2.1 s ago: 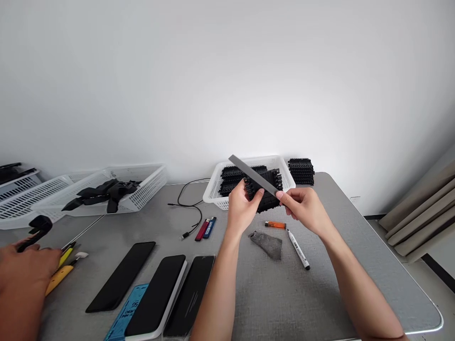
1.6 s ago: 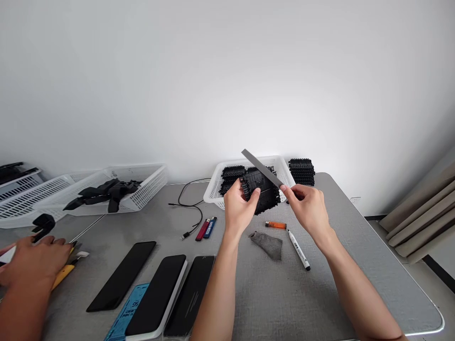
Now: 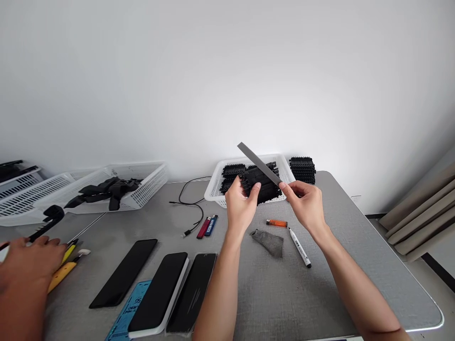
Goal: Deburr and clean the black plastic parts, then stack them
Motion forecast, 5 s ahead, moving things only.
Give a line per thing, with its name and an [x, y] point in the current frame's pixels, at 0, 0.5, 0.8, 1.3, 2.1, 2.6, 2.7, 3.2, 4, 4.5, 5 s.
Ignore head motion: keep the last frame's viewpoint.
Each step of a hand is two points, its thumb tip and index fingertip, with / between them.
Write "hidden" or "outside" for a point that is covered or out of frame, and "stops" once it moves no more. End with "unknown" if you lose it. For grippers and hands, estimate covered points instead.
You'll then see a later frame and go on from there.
black plastic part with toothed edges: [261, 186] [261, 192] [263, 198] [269, 184] [260, 178] [264, 177] [265, 178] [262, 177] [256, 177] [253, 182] [254, 183]
metal file with black and yellow handle: [273, 177] [293, 177] [292, 180] [298, 169] [290, 181] [282, 190] [283, 190] [283, 188] [288, 186] [282, 188] [284, 188]
left hand: [260, 182]/[255, 177] [260, 187]/[258, 189] [253, 182]/[254, 179] [264, 184]/[261, 177] [252, 182]/[254, 170] [256, 187]/[257, 170] [256, 187]/[258, 171] [253, 186]/[254, 170] [249, 184]/[250, 171] [250, 181]/[246, 175] [246, 180]/[247, 174]
right hand: [281, 184]/[284, 198] [288, 179]/[282, 189] [282, 190]/[285, 194] [284, 183]/[290, 189] [294, 185]/[304, 199] [285, 189]/[303, 202] [285, 188]/[304, 201] [288, 189]/[306, 201] [293, 185]/[311, 198] [286, 187]/[306, 200] [289, 187]/[310, 199]

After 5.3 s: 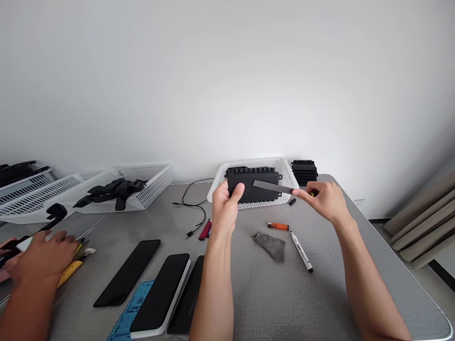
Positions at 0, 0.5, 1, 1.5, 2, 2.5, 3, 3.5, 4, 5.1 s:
black plastic part with toothed edges: [254, 186] [257, 190] [261, 192] [261, 194] [259, 192] [265, 192] [267, 189] [267, 193] [257, 192] [262, 199]
metal file with black and yellow handle: [289, 190] [291, 190] [286, 199] [287, 201] [295, 198] [298, 177] [302, 178] [293, 177] [297, 177] [288, 198]
left hand: [245, 182]/[246, 176] [255, 189]/[249, 183] [254, 195]/[244, 193] [250, 196]/[238, 196] [252, 195]/[236, 195] [260, 193]/[246, 191] [264, 193]/[251, 188] [257, 189]/[249, 181] [253, 190]/[246, 186] [244, 200]/[248, 195]
right hand: [295, 190]/[314, 201] [294, 189]/[311, 203] [291, 196]/[315, 207] [292, 196]/[316, 207] [298, 198]/[319, 208] [288, 187]/[285, 190] [283, 191]/[284, 190] [279, 203]/[279, 200] [296, 189]/[290, 187] [292, 195]/[304, 207]

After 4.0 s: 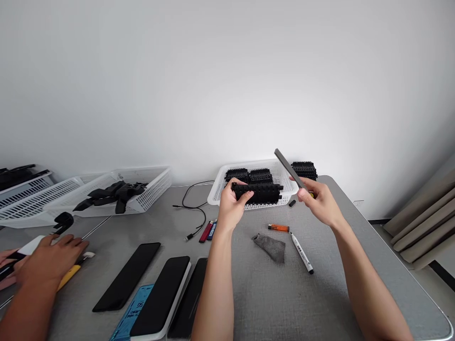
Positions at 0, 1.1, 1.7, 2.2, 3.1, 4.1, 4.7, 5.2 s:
black plastic part with toothed edges: [257, 193] [262, 200] [256, 197] [261, 198] [271, 199] [271, 190] [272, 189] [260, 186]
metal file with black and yellow handle: [296, 178] [288, 199] [294, 196] [295, 188] [300, 182] [311, 179] [304, 182] [315, 183]
left hand: [254, 191]/[246, 188] [244, 201]/[248, 197] [244, 200]/[245, 196] [244, 201]/[249, 196] [253, 201]/[261, 202] [263, 192]/[259, 179] [266, 191]/[257, 173] [255, 188]/[245, 174]
right hand: [296, 190]/[290, 188] [291, 196]/[304, 208] [293, 195]/[311, 208] [299, 190]/[316, 204] [288, 189]/[304, 199] [290, 185]/[289, 179] [288, 186]/[297, 198] [310, 184]/[310, 179]

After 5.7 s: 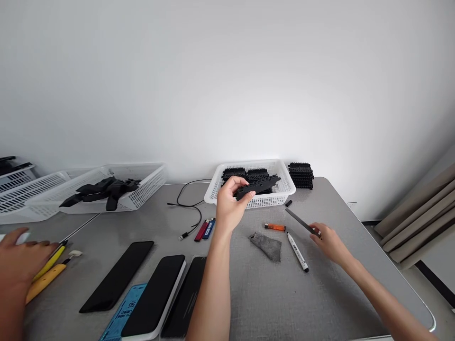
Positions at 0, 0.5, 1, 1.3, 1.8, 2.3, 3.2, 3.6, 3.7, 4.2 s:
black plastic part with toothed edges: [257, 187] [265, 190] [270, 196] [264, 218] [275, 180] [245, 185] [249, 186] [254, 191] [256, 191] [272, 210]
metal file with black and yellow handle: [309, 228] [292, 224] stops
grey cloth: [267, 246] [267, 246] [267, 246] [267, 246] [267, 246] [267, 246] [286, 197] [290, 196] [294, 191] [300, 182]
left hand: [255, 192]/[248, 187] [255, 197]/[258, 197] [249, 200]/[254, 203] [262, 193]/[258, 200] [265, 193]/[262, 182] [230, 176]/[232, 176] [224, 177]/[245, 167] [236, 175]/[256, 173] [239, 176]/[257, 176] [268, 193]/[275, 189]
right hand: [312, 234]/[308, 230] [293, 227]/[287, 222] [288, 205]/[280, 212] [281, 197]/[271, 189] [291, 184]/[296, 181] [255, 220]/[258, 216] [282, 192]/[284, 198] [287, 188]/[288, 192] [292, 185]/[291, 183] [299, 185]/[295, 177]

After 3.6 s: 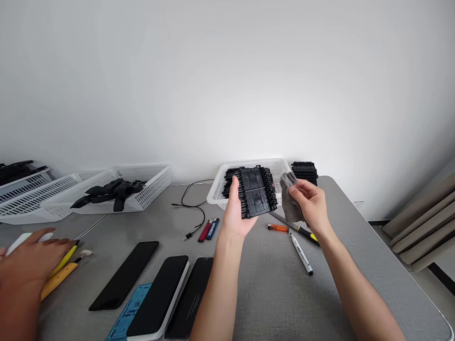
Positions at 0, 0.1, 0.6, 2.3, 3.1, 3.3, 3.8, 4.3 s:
black plastic part with toothed edges: [255, 191] [257, 191] [274, 211] [263, 196] [237, 187] [246, 191] [250, 192] [262, 197]
grey cloth: [291, 197] [295, 192] [301, 183] [297, 181] [264, 214] [292, 185] [268, 197] [289, 183]
left hand: [237, 176]/[257, 173] [240, 176]/[258, 175] [270, 193]/[277, 189] [240, 182]/[255, 177] [219, 174]/[236, 171] [229, 175]/[246, 175] [234, 174]/[253, 174] [254, 181]/[266, 182]
right hand: [289, 188]/[291, 192] [295, 185]/[293, 183] [302, 185]/[297, 176] [295, 183]/[298, 186] [274, 215]/[259, 207] [296, 195]/[285, 181] [275, 209]/[264, 192] [294, 194]/[285, 179]

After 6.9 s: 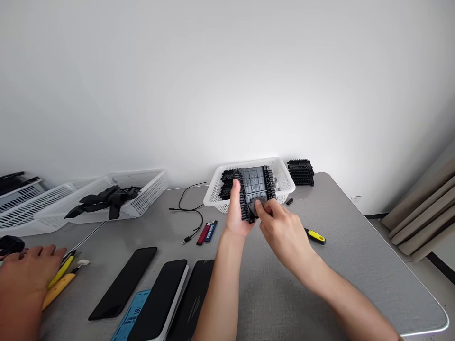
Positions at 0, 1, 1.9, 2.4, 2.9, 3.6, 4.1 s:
black plastic part with toothed edges: [257, 191] [268, 195] [271, 202] [254, 192] [270, 201] [273, 205] [255, 193]
grey cloth: [257, 205] [263, 193] [268, 185] [250, 226] [265, 188] [274, 181] [248, 221]
left hand: [236, 178]/[259, 180] [255, 183]/[275, 186] [262, 185]/[280, 189] [243, 180]/[257, 180] [258, 184]/[278, 187] [267, 184]/[285, 190] [240, 178]/[261, 182]
right hand: [269, 218]/[256, 202] [268, 206]/[255, 193] [280, 198]/[267, 182] [262, 229]/[245, 228] [274, 203]/[262, 186] [284, 198]/[272, 178] [264, 229]/[250, 225]

